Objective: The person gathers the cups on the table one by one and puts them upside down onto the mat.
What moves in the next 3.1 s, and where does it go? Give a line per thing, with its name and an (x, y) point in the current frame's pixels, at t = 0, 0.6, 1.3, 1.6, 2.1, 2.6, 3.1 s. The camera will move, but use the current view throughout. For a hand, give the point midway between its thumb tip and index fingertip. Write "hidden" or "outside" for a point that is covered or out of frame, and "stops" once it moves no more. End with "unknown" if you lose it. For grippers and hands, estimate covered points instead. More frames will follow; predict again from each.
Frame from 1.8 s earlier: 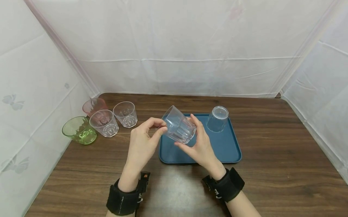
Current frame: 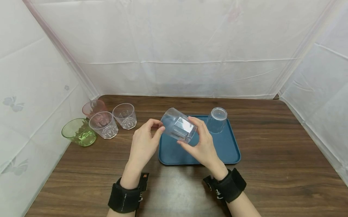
clear faceted cup: (179, 126) (180, 125) (185, 125) (187, 125) (191, 125) (193, 126) (193, 127)
left hand: (158, 127) (153, 127) (136, 123) (123, 119) (113, 119) (107, 126) (105, 127)
right hand: (180, 131) (182, 129) (184, 127) (186, 127) (190, 125) stops

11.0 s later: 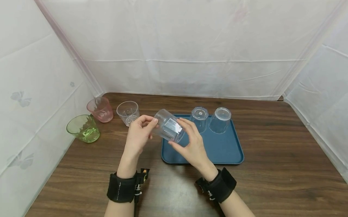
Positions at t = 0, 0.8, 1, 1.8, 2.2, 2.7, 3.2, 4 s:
clear faceted cup: (169, 126) (173, 128) (174, 128) (176, 127) (176, 128) (176, 128) (176, 126) (176, 125)
left hand: (152, 121) (154, 123) (154, 123) (137, 122) stops
right hand: (169, 132) (172, 131) (172, 131) (172, 126) (173, 125) (172, 123) (171, 121) (170, 119)

